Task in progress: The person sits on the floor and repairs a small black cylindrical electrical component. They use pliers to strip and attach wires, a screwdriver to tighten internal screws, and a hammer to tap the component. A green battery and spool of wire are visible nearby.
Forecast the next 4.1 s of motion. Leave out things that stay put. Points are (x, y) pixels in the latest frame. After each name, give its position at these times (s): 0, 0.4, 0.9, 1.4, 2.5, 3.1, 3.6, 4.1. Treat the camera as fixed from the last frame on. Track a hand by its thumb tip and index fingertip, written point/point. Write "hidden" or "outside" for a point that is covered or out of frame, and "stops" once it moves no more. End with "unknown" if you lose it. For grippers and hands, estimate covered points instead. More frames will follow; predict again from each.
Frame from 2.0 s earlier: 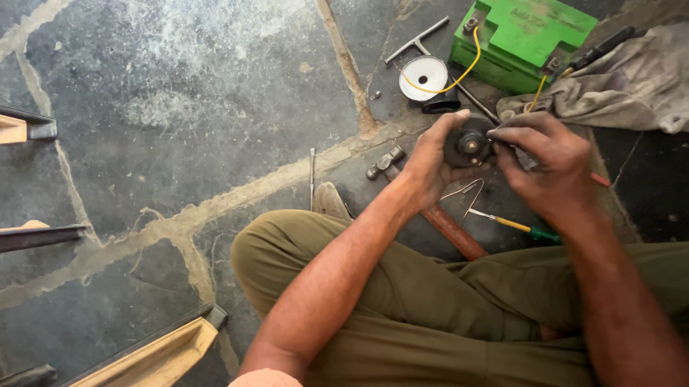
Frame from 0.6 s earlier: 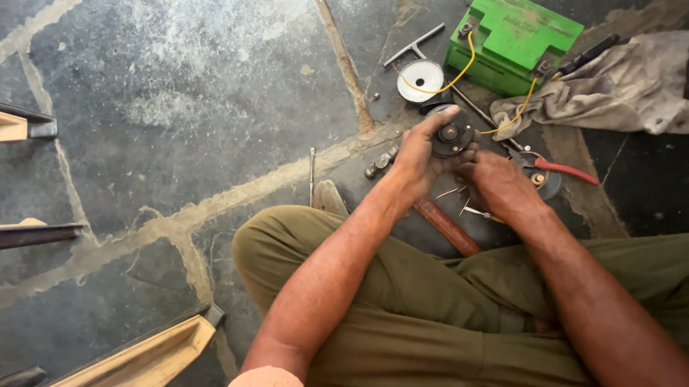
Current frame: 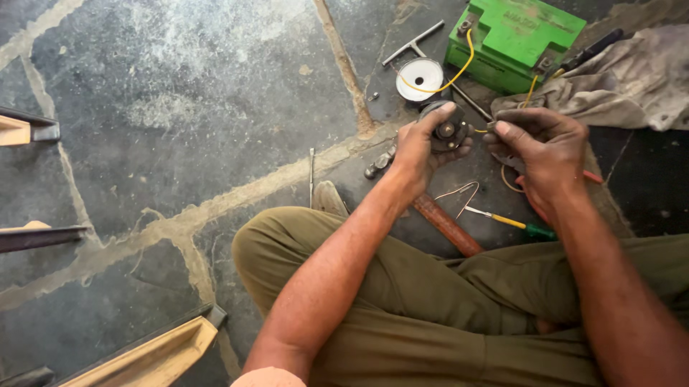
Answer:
round black horn component: (447, 129) (452, 130) (453, 130) (456, 135) (457, 145) (457, 150) (471, 160) (464, 159)
left hand: (448, 106)/(456, 120) (459, 112)/(465, 123) (464, 117)/(467, 124) (463, 120)/(465, 122) (458, 120)/(464, 126) (461, 123)/(470, 133) (475, 131)/(482, 147) (473, 132)/(477, 146)
right hand: (502, 128)/(503, 119) (489, 134)/(490, 125) (486, 136)/(484, 135) (479, 134)/(478, 136) (478, 129)/(482, 125) (501, 125)/(511, 117) (500, 134)/(502, 131) (540, 148)/(554, 139)

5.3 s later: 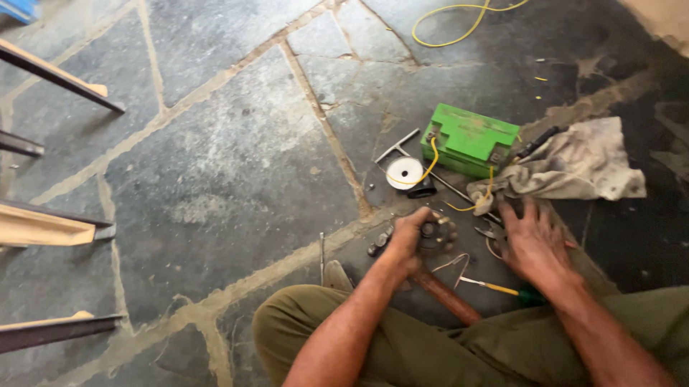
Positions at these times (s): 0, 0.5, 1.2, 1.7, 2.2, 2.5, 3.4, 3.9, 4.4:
round black horn component: (433, 231) (415, 225) (405, 227) (409, 222) (432, 223) (428, 228) (407, 211) (442, 224) (452, 225)
dirty light grey rag: (576, 163) (579, 156) (620, 159) (663, 162) (589, 232) stops
left hand: (433, 215)/(440, 218) (409, 202)/(419, 207) (401, 208)/(413, 210) (402, 202)/(411, 207) (434, 207)/(442, 209) (424, 203)/(435, 210) (406, 195)/(413, 198) (437, 200)/(447, 211) (464, 234)/(442, 220)
right hand: (501, 247)/(504, 209) (516, 217)/(526, 180) unknown

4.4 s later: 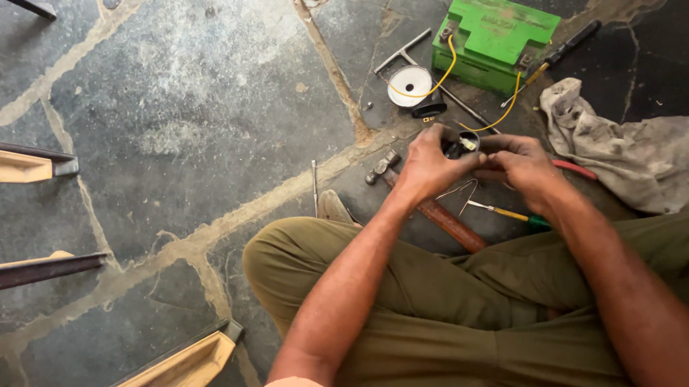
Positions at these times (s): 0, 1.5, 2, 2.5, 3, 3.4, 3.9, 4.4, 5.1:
left hand: (476, 155)/(451, 140) (467, 171)/(441, 142) (465, 172)/(445, 145) (465, 176)/(449, 146) (472, 176)/(452, 143) (470, 174)/(454, 133) stops
right hand: (490, 155)/(475, 146) (500, 143)/(495, 130) (467, 168)/(467, 160) (470, 173)/(466, 162) (473, 168)/(471, 158) (497, 174)/(487, 158) (496, 182)/(474, 164) (502, 190)/(477, 162) (493, 190)/(476, 162)

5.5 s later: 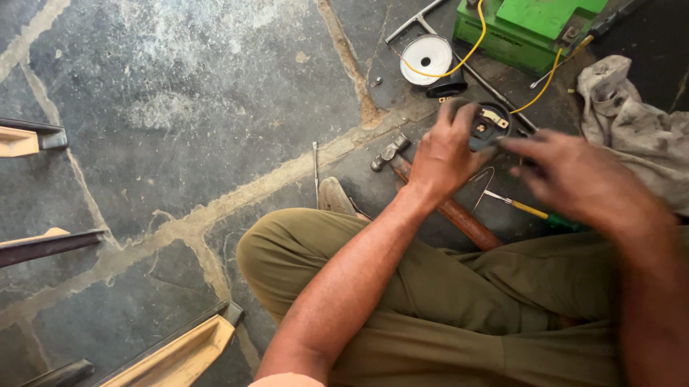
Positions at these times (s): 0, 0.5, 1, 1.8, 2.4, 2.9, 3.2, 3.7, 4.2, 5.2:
round black horn component: (487, 125) (489, 123) (501, 123) (508, 130) (503, 132) (419, 96) (416, 97) (367, 85) (330, 70) (332, 69)
wooden-handled hammer: (441, 202) (441, 202) (441, 202) (441, 202) (441, 202) (441, 202) (441, 202) (441, 202) (441, 202) (413, 204)
left hand: (497, 150)/(474, 104) (506, 150)/(473, 100) (511, 156)/(491, 102) (524, 167)/(505, 100) (495, 164)/(502, 131) (447, 106)/(421, 85) (448, 100)/(423, 86) (385, 60)/(385, 66) (322, 48)/(330, 52) (323, 50)/(329, 52)
right hand: (519, 173)/(510, 142) (546, 124)/(545, 109) (528, 122)/(527, 110) (526, 126)/(529, 113) (522, 132)/(520, 127) (504, 134)/(509, 122) (445, 177)/(423, 155) (454, 174)/(461, 160) (445, 192)/(462, 173) (428, 228)/(431, 202)

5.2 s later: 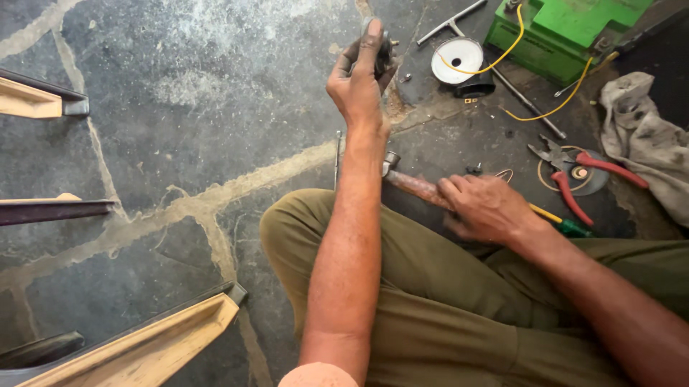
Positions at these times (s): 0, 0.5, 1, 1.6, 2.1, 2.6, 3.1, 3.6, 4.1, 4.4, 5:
round black horn component: (376, 52) (390, 47) (408, 80) (355, 80) (294, 67) (313, 46) (323, 46) (329, 44) (332, 46) (337, 52) (360, 40)
dirty light grey rag: (649, 138) (649, 138) (649, 138) (649, 138) (649, 138) (649, 138) (649, 138) (649, 138) (649, 138) (679, 113) outside
wooden-handled hammer: (433, 193) (473, 183) (473, 183) (473, 183) (499, 167) (480, 162) stops
green battery with yellow wires: (565, 32) (565, 32) (565, 32) (565, 32) (565, 32) (565, 32) (565, 32) outside outside stops
left hand: (373, 31)/(373, 37) (390, 17)/(387, 27) (407, 51)/(401, 57) (339, 50)/(337, 53) (267, 48)/(277, 47) (295, 29)/(299, 34) (311, 29)/(315, 31) (316, 23)/(321, 29) (321, 25)/(324, 32) (325, 27)/(329, 34) (359, 16)/(354, 16)
right hand: (448, 216)/(453, 191) (413, 205)/(420, 195) (400, 186)/(384, 182) (405, 211)/(398, 195) (458, 164)/(449, 123) (454, 158)/(446, 129) (595, 66)/outside (595, 15)/outside (672, 50)/outside (652, 156)/outside outside

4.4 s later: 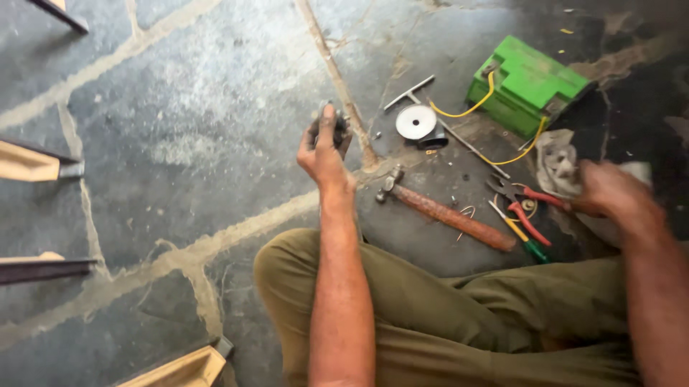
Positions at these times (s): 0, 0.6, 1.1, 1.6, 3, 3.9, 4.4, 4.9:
round black horn component: (335, 128) (354, 119) (370, 112) (368, 110) (372, 113) (402, 120) (416, 133) (432, 147)
dirty light grey rag: (581, 172) outside (657, 132) (627, 172) stops
black horn housing with white disc: (420, 126) (420, 126) (420, 126) (420, 126) (485, 142) (516, 167) stops
left hand: (327, 111)/(328, 116) (354, 103)/(349, 104) (362, 101)/(360, 106) (365, 99)/(364, 103) (370, 102)/(370, 108) (382, 107)/(408, 112) (391, 116)/(425, 124) (420, 131)/(435, 140)
right hand: (574, 205)/(591, 171) (663, 140)/(686, 129) (653, 137)/outside (563, 164)/(561, 155) (499, 160)/(506, 146) (431, 154)/(426, 150) (474, 174)/(452, 160) (477, 175)/(464, 166)

